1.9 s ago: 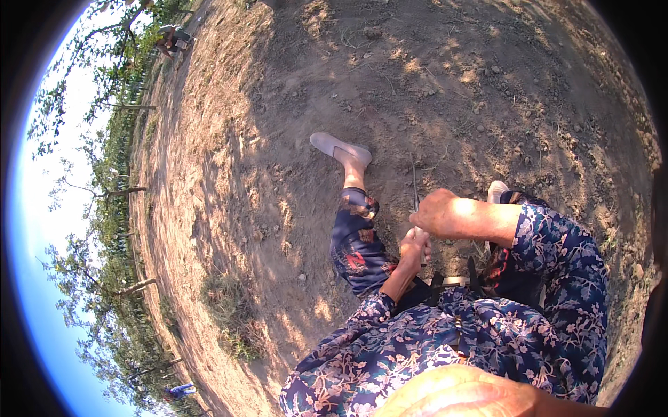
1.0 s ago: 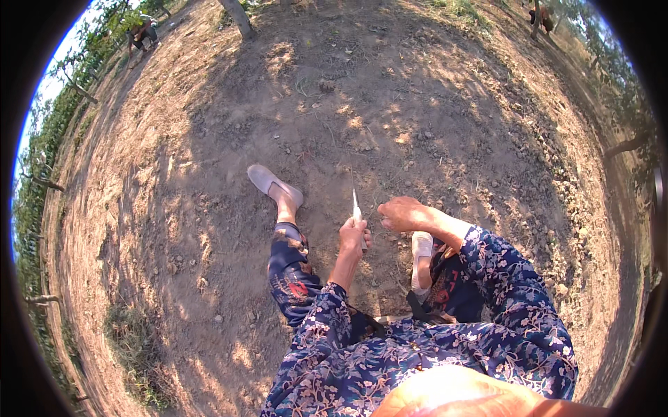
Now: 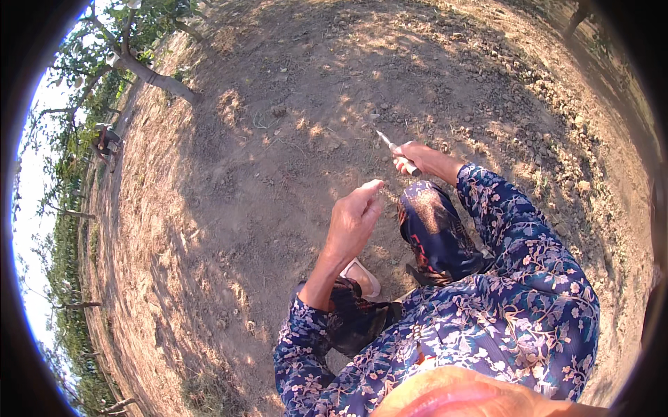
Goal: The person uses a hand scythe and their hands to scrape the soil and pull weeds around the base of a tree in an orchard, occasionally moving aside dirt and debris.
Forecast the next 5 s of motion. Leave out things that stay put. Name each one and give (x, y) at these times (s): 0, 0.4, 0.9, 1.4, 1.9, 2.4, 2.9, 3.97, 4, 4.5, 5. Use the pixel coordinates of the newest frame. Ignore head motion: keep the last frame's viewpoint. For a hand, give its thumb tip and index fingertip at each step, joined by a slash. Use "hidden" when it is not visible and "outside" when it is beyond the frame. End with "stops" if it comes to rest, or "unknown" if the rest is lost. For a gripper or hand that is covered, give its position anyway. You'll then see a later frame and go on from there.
small hand hoe with wooden handle: (384, 139) (399, 145) (382, 160) (427, 157) (419, 166) (416, 176) (463, 152) (477, 205) (479, 204) (500, 203) (473, 229)
left hand: (377, 206)/(378, 188) (387, 238)/(390, 216) (382, 244)/(387, 212) (387, 238)/(391, 211) (384, 237)/(388, 212) (384, 236)/(384, 220) (386, 235)/(386, 219) (382, 237)/(389, 219) (383, 237)/(389, 219) (377, 237)/(382, 220) (372, 236)/(377, 219)
right hand: (391, 154)/(393, 160) (403, 152)/(405, 160) (388, 169)/(389, 175) (428, 162)/(429, 170) (425, 175)/(427, 183) (425, 186)/(426, 196) (462, 161)/(461, 169) (481, 218)/(480, 225) (483, 216)/(481, 224) (501, 215)/(497, 222) (477, 243)/(475, 249)

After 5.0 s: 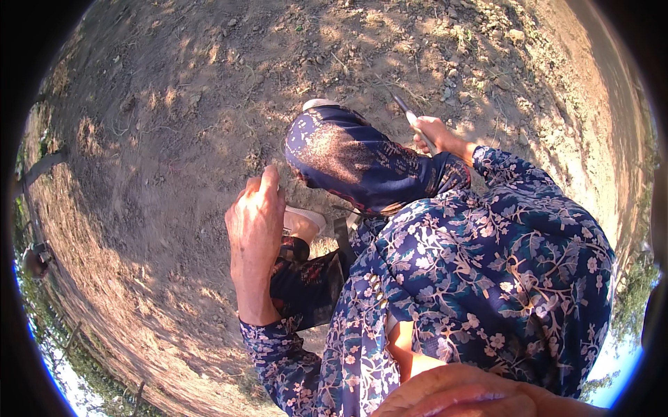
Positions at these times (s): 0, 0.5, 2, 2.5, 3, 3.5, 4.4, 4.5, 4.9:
small hand hoe with wooden handle: (402, 104) (375, 34) (322, 33) (312, 95) (247, 65) (261, 51) (207, 203) (201, 186) (162, 179)
small wooden folding stool with black straps: (349, 225) (349, 225) (349, 225) (349, 225) (349, 225) (349, 225) (381, 205) (380, 208) (324, 228)
left hand: (279, 194)/(273, 170) (279, 198)/(271, 170) (283, 204)/(276, 176) (284, 207)/(277, 180) (277, 206)/(271, 183) (279, 211)/(275, 203) (408, 201)/(414, 199) (407, 201)/(413, 200) (361, 223)/(364, 222)
right hand: (412, 119)/(413, 127) (378, 44)/(378, 54) (331, 45)/(336, 55) (327, 103)/(340, 111) (260, 75)/(266, 81) (269, 57)/(273, 66) (226, 193)/(227, 205) (221, 180)/(222, 192) (181, 173)/(183, 185)

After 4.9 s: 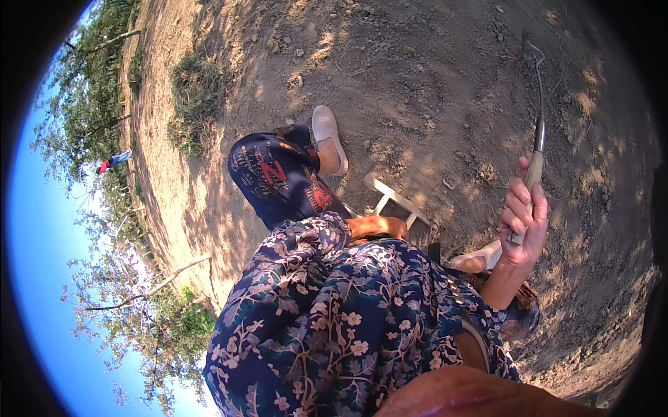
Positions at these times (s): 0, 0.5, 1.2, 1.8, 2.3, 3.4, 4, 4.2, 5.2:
small hand hoe with wooden handle: (540, 136) (483, 84) (208, 75) (264, 133) (227, 106) (223, 137) (217, 152) (209, 162) (203, 176)
small wooden folding stool with black straps: (402, 208) (394, 191) stops
left hand: (403, 250)/(400, 245) (413, 177)/(417, 172) (231, 103)/(239, 98) (274, 137)/(279, 140) (231, 107)/(237, 112) (233, 135)/(236, 139) (228, 154)/(230, 155) (218, 161)/(220, 163) (209, 173)/(213, 175)
right hand: (536, 184)/(519, 159) (474, 138)/(474, 121) (236, 147)/(226, 123) (236, 167)/(227, 163) (232, 187)/(220, 178) (220, 205)/(209, 197) (214, 210)/(204, 202) (212, 212)/(202, 204) (205, 217)/(199, 211)

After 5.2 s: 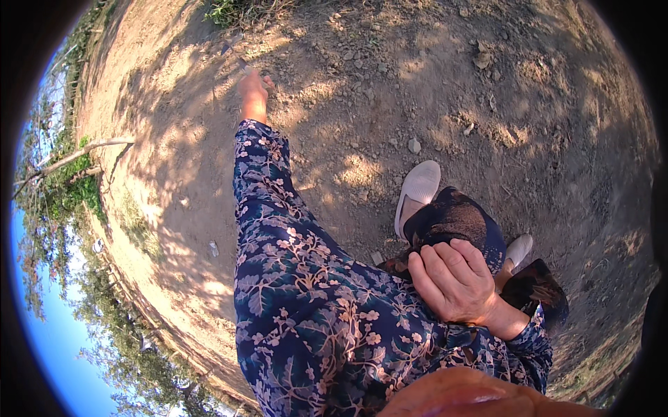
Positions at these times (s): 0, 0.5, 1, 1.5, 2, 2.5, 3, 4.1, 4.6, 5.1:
small hand hoe with wooden handle: (243, 65) (263, 104) (290, 168) (279, 139) (363, 131) (399, 25) (404, 119) (426, 112) (430, 115) (434, 107)
left hand: (254, 68)/(256, 74) (274, 121)/(276, 125) (302, 182)/(305, 183) (296, 148)/(299, 150) (371, 161)/(370, 158) (403, 40)/(399, 43) (408, 144)/(405, 145) (408, 111)/(404, 107) (414, 121)/(410, 113) (406, 119)/(383, 124)
right hand: (426, 272)/(420, 257) (415, 276)/(410, 264) (417, 277)/(411, 269) (416, 277)/(408, 267) (443, 325)/(441, 315) (489, 319)/(500, 299) (491, 322)/(498, 303) (396, 243)/(388, 231) (388, 230)/(388, 220) (401, 247)/(400, 244)

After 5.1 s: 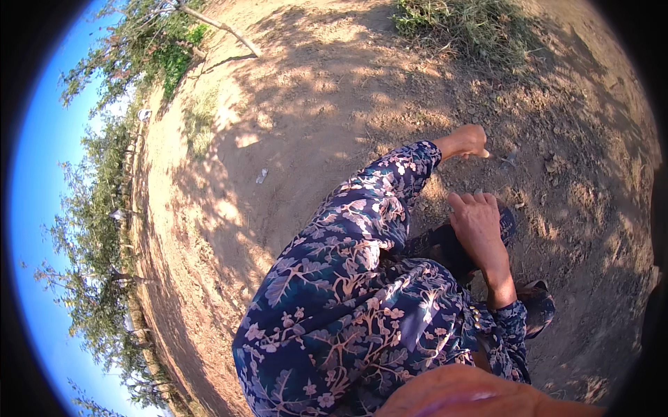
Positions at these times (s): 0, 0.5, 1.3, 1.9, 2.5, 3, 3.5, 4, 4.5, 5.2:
small hand hoe with wooden handle: (499, 157) (459, 166) (522, 147) (523, 154) (527, 175) (539, 150) (534, 161) (554, 155) (516, 200) (603, 183)
left hand: (479, 157)/(464, 154) (437, 169)/(436, 167) (509, 153)/(505, 154) (510, 165)/(506, 164) (512, 184)/(510, 183) (525, 159)/(523, 158) (522, 173)/(519, 172) (545, 168)/(541, 167) (496, 204)/(494, 204) (591, 191)/(588, 189)
right hand: (450, 212)/(450, 212) (439, 228)/(442, 225) (455, 252)/(462, 244) (462, 262)/(472, 250) (478, 257)/(486, 251) (483, 256)/(491, 245) (496, 264)/(504, 248) (493, 262)/(502, 242) (491, 262)/(500, 253) (496, 249)/(509, 240)

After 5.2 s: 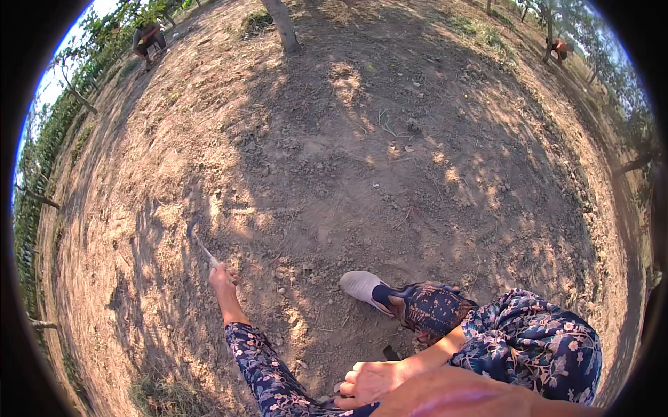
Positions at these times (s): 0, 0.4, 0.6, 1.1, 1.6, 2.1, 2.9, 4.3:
small hand hoe with wooden handle: (207, 252) (256, 284) (292, 318) (242, 248) (301, 318) (241, 226) (244, 212) (237, 253)
left hand: (224, 264)/(225, 268) (272, 302)/(272, 304) (302, 341)/(301, 339) (259, 261)/(260, 266) (310, 341)/(310, 338) (257, 239)/(258, 243) (257, 231)/(259, 233) (249, 270)/(252, 272)
right hand: (360, 405)/(343, 399) (363, 399)/(350, 392) (364, 411)/(348, 403) (368, 406)/(358, 404) outside/(363, 411) (369, 404)/(348, 395) (369, 393)/(347, 385) (363, 389)/(344, 378)

